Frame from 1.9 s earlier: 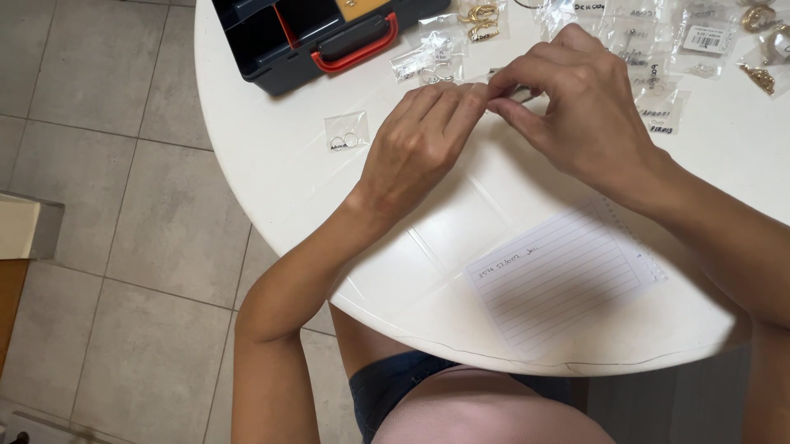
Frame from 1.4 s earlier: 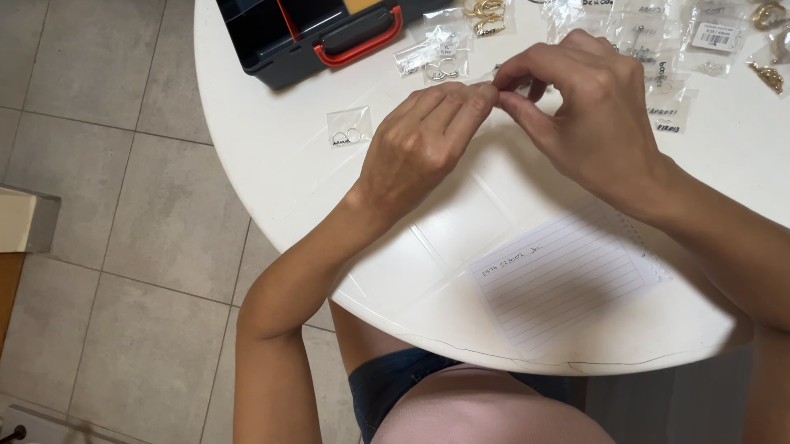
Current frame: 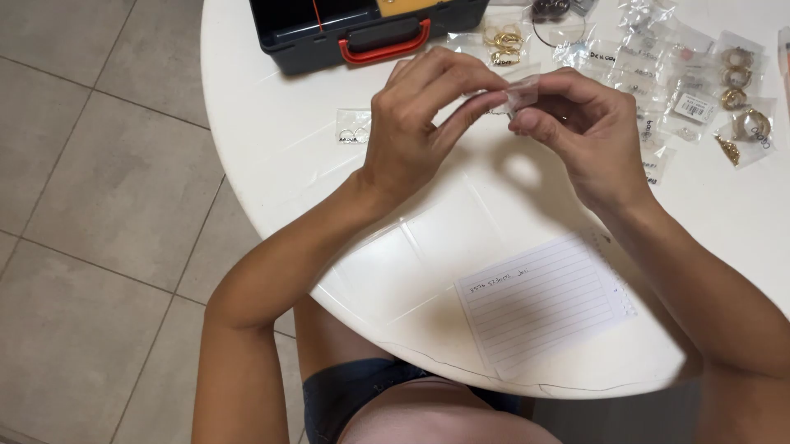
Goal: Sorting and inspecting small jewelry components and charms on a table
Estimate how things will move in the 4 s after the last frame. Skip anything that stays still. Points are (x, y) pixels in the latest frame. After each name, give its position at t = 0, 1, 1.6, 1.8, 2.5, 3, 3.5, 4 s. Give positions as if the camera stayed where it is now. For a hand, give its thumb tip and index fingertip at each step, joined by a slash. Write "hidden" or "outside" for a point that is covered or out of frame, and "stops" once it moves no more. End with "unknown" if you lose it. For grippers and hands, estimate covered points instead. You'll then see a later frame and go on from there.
small clear plastic jewelry bag: (522, 94) (515, 109) (456, 87) (427, 76) (449, 75) (470, 74) stops
small clear bag with black label: (354, 126) (354, 126) (354, 126) (360, 127) (484, 139) (495, 116) (491, 119) (488, 131)
small silver hoop earring: (347, 134) (347, 134) hidden hidden hidden (500, 116) stops
small silver hoop earring: (362, 134) (362, 134) hidden hidden hidden (511, 112) hidden hidden
left hand: (504, 96)/(502, 87) (502, 105)/(496, 102) (372, 86)/(369, 71) (339, 111)/(349, 93) (484, 140)/(474, 102) (491, 108)/(490, 111) (489, 110)/(477, 118) (469, 132)/(474, 121)
right hand: (519, 115)/(520, 91) (537, 94)/(548, 86) (476, 81)/(479, 71) (439, 79)/(458, 60) (501, 130)/(500, 108) (505, 120)/(550, 83) (491, 125)/(497, 107) (501, 117)/(499, 99)

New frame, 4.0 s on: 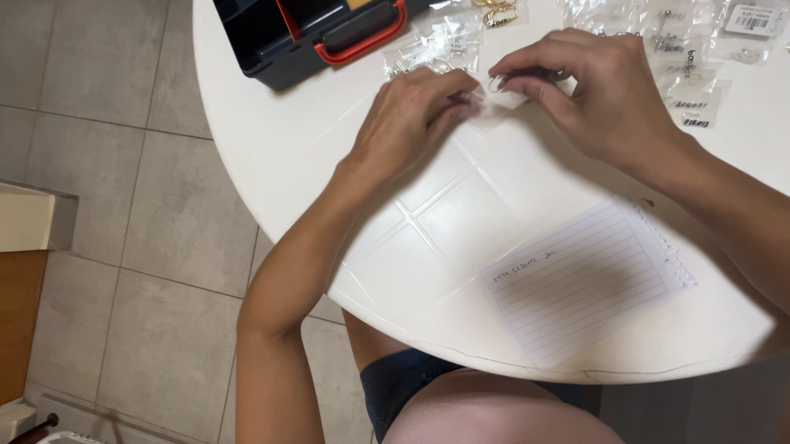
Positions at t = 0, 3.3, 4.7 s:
small clear bag with black label: (490, 106) (486, 168) (486, 168)
gray polishing cloth: hidden (556, 10) (519, 76)
small silver hoop earring: (496, 84) (478, 59) (491, 81)
left hand: (473, 109)/(475, 96) (487, 63)/(487, 53) (494, 82)/(498, 77)
right hand: (504, 86)/(498, 66) outside (499, 75)/(505, 51)

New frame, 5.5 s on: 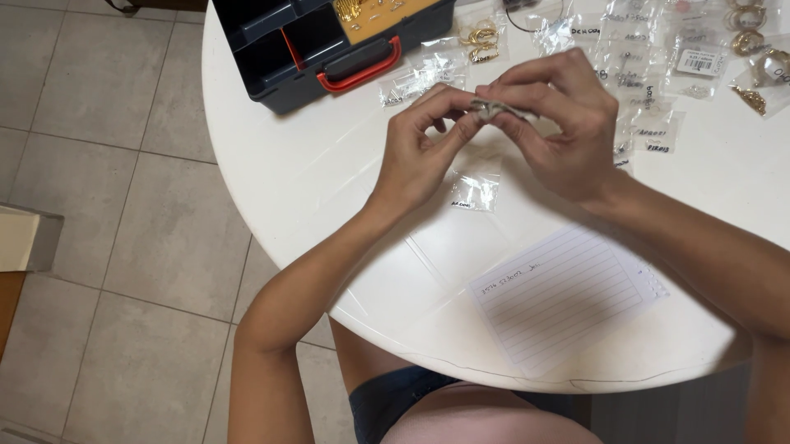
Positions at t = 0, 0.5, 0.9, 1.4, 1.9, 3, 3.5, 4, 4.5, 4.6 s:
small clear bag with black label: (475, 189) (475, 189) (475, 189) (470, 182) (480, 158) (486, 109) (450, 124) (438, 113) (472, 118) (483, 127)
small silver hoop earring: (479, 111) (455, 125) (447, 132) (447, 132) (447, 132) hidden hidden (479, 138) (503, 102) (502, 105)
small silver hoop earring: hidden hidden (430, 99) hidden hidden (466, 98) hidden hidden hidden hidden
left hand: (480, 116)/(488, 110) (457, 130)/(439, 142) (452, 108)/(411, 141) (450, 129)/(435, 132) (453, 103)/(448, 103) (472, 116)/(464, 111) (449, 94)/(446, 83) (437, 76)/(432, 69) (474, 94)/(466, 74) (486, 103)/(480, 86)
right hand: (485, 104)/(494, 87) (495, 117)/(496, 81) (480, 187)/(483, 138) (490, 212)/(484, 171) (493, 148)/(486, 140) (493, 96)/(508, 92) (469, 151)/(457, 116) (476, 152)/(479, 136) (503, 106)/(514, 94) (496, 96)/(513, 85)

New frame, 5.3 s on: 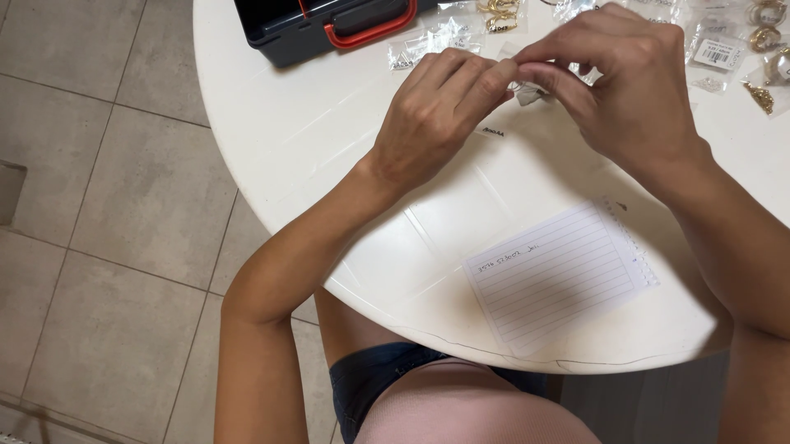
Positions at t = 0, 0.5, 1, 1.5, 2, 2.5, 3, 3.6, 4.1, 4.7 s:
small clear bag with black label: (497, 115) (495, 120) (492, 127) (484, 105) (489, 86) (497, 79) (499, 89) (480, 93) (496, 73) (523, 215)
small silver hoop earring: (513, 72) (511, 71) (508, 70) (505, 69) (494, 63) hidden hidden (494, 105) (508, 145) (532, 210)
small silver hoop earring: hidden hidden hidden (503, 73) (494, 64) hidden hidden (489, 104) (503, 145) (528, 213)
left hand: (508, 79)/(511, 63) (510, 87)/(509, 65) (503, 81)/(518, 72) (485, 70)/(489, 64) (480, 62)/(480, 56) (488, 66)/(480, 67) (485, 67)/(490, 63) (493, 68)/(500, 57) (480, 52)/(480, 14) (513, 236)/(516, 234)
right hand: (511, 68)/(520, 64) (521, 66)/(522, 62) (517, 68)/(532, 64) (497, 88)/(533, 35) (485, 123)/(498, 102) (496, 94)/(510, 86) (594, 28)/(498, 69) (508, 68)/(527, 53) (507, 64)/(525, 65) (530, 255)/(534, 236)

